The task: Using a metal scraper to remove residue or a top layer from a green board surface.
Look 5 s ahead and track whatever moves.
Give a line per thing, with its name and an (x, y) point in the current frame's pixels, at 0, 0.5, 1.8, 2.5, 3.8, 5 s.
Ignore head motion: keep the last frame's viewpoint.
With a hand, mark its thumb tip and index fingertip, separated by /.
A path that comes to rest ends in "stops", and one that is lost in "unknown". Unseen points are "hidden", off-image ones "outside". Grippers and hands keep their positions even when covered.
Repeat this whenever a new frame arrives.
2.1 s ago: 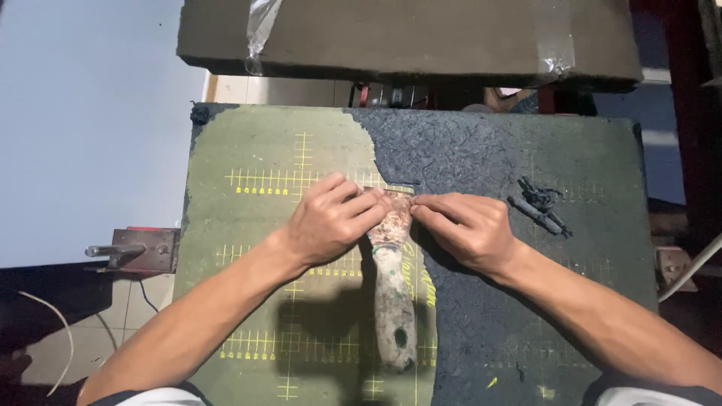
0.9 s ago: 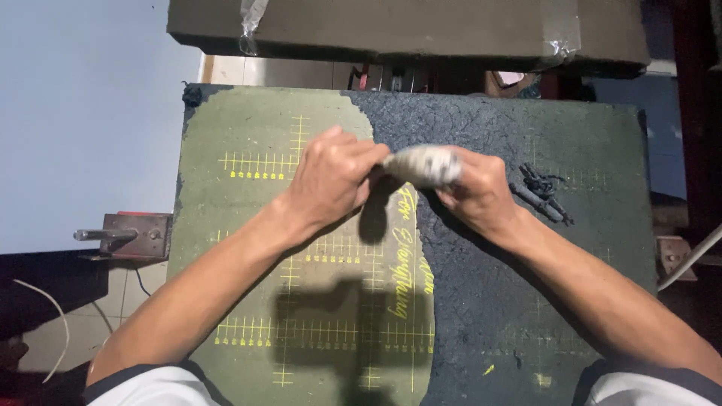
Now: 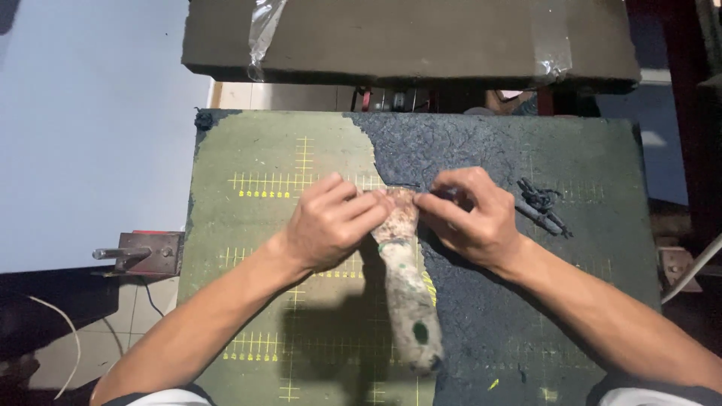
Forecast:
metal scraper with worn white-green handle: (400, 262) (403, 268) (404, 271) (397, 246) (391, 260) (384, 261)
right hand: (423, 203)/(422, 201) (420, 210)/(415, 214) (417, 213)/(415, 217) (422, 199)/(417, 203) (418, 212)/(412, 211) (418, 216)/(412, 211)

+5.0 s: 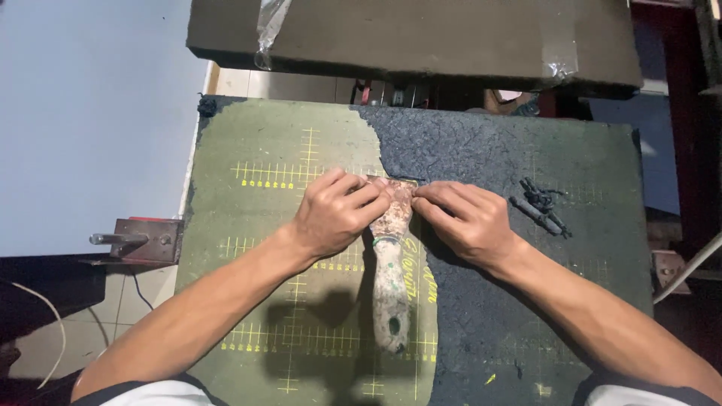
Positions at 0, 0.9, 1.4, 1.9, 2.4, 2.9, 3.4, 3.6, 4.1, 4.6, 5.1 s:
metal scraper with worn white-green handle: (389, 256) (403, 217) (404, 121) (411, 96) (400, 246) (395, 259) (397, 258) (394, 258) (393, 252) (399, 215) (405, 113)
left hand: (384, 191)/(383, 199) (393, 180)/(385, 187) (399, 171)/(380, 170) (395, 155)/(382, 145) (381, 197)/(383, 204) (393, 202)/(396, 197) (388, 200)/(395, 196) (387, 200)/(395, 195) (387, 195)/(391, 194) (387, 181)/(387, 182) (399, 167)/(385, 160)
right hand: (425, 212)/(419, 207) (429, 182)/(421, 189) (419, 164)/(424, 163) (419, 147)/(421, 146) (424, 206)/(414, 204) (425, 209)/(420, 204) (426, 211)/(420, 205) (425, 211)/(420, 205) (422, 203)/(415, 198) (427, 183)/(418, 183) (423, 158)/(420, 158)

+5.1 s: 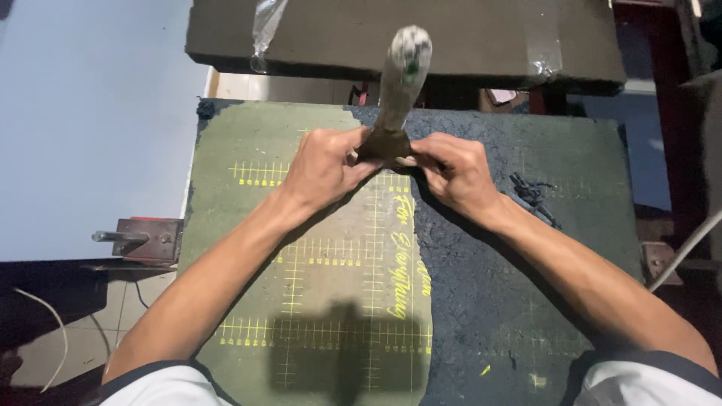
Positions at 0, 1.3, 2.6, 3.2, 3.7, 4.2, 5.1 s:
metal scraper with worn white-green handle: (394, 111) (403, 248) (401, 249) (393, 248) (392, 240) (395, 246) (385, 237)
left hand: (389, 162)/(376, 156) (384, 190)/(386, 194) (387, 188)/(385, 188) (378, 189)/(377, 192) (380, 182)/(373, 191) (374, 187)/(374, 193) (374, 178)/(372, 187)
right hand: (412, 154)/(410, 154) (416, 204)/(413, 197) (414, 196)/(411, 192) (405, 193)/(404, 196) (405, 189)/(401, 188) (410, 197)/(406, 196) (406, 189)/(401, 188)

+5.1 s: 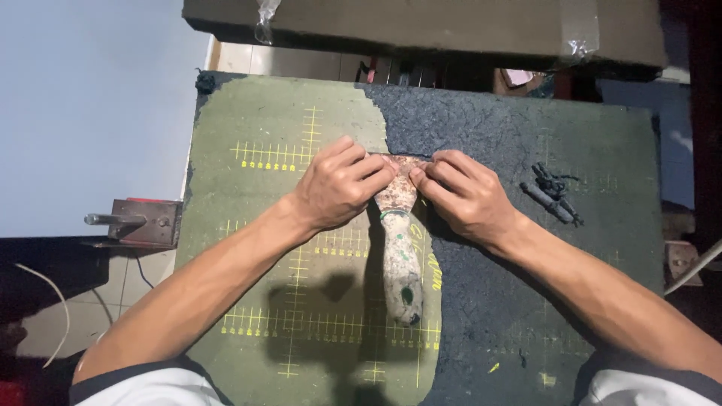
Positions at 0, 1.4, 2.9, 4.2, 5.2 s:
metal scraper with worn white-green handle: (397, 230) (402, 238) (419, 71) (391, 222) (409, 173)
left hand: (388, 166)/(385, 175) (385, 172)/(383, 182) (392, 140)/(389, 116) (378, 176)/(372, 183) (386, 162)/(375, 167)
right hand: (422, 179)/(416, 178) (425, 187)/(420, 187) (420, 134)/(425, 129) (423, 190)/(415, 186) (421, 167)/(424, 160)

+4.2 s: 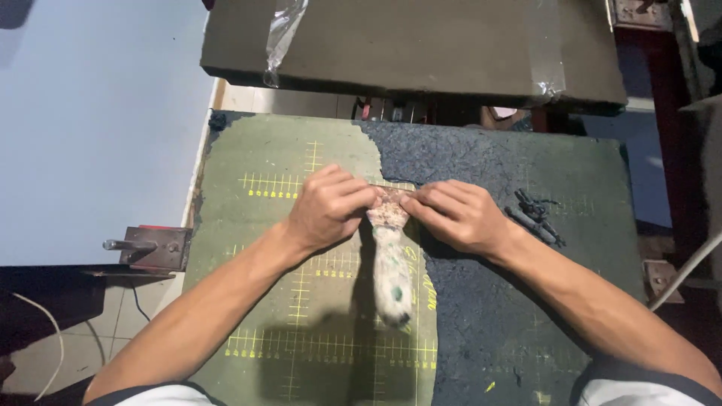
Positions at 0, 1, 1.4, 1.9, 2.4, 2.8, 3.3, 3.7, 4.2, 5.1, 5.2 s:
metal scraper with worn white-green handle: (388, 242) (403, 197) (404, 105) (397, 94) (396, 91) (395, 89) (398, 90) (403, 91) (405, 95) (403, 89) (402, 89)
left hand: (375, 200)/(370, 207) (382, 187)/(372, 192) (387, 168)/(379, 152) (386, 164)/(382, 142) (389, 164)/(385, 141) (385, 162)/(381, 137) (386, 161)/(384, 138) (389, 165)/(386, 145) (388, 165)/(386, 146) (395, 167)/(384, 138) (396, 167)/(382, 137)
right hand: (416, 212)/(408, 209) (414, 192)/(416, 185) (407, 165)/(416, 162) (404, 157)/(413, 156) (406, 156)/(413, 153) (407, 152)/(414, 153) (406, 151)/(410, 151) (411, 159)/(414, 163) (400, 171)/(415, 163) (406, 160)/(422, 157) (405, 159)/(422, 157)

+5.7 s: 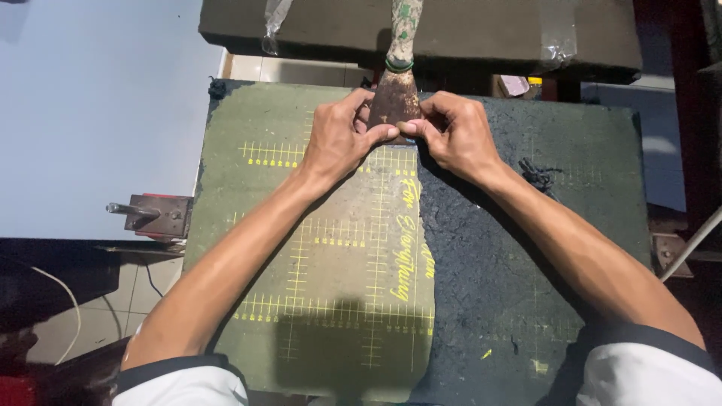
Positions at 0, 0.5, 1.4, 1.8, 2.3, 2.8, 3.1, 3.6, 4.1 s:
metal scraper with worn white-green handle: (400, 52) (404, 51) (414, 36) (405, 52) (404, 52) (405, 50) (406, 47) (407, 49) (411, 55)
left hand: (394, 133)/(377, 103) (396, 130)/(380, 102) (398, 122)/(384, 90) (393, 136)/(384, 109) (394, 137)/(383, 107) stops
right hand: (406, 126)/(421, 122) (409, 122)/(423, 121) (411, 111)/(421, 111) (403, 126)/(416, 125) (406, 126)/(420, 125) (408, 121)/(424, 123) stops

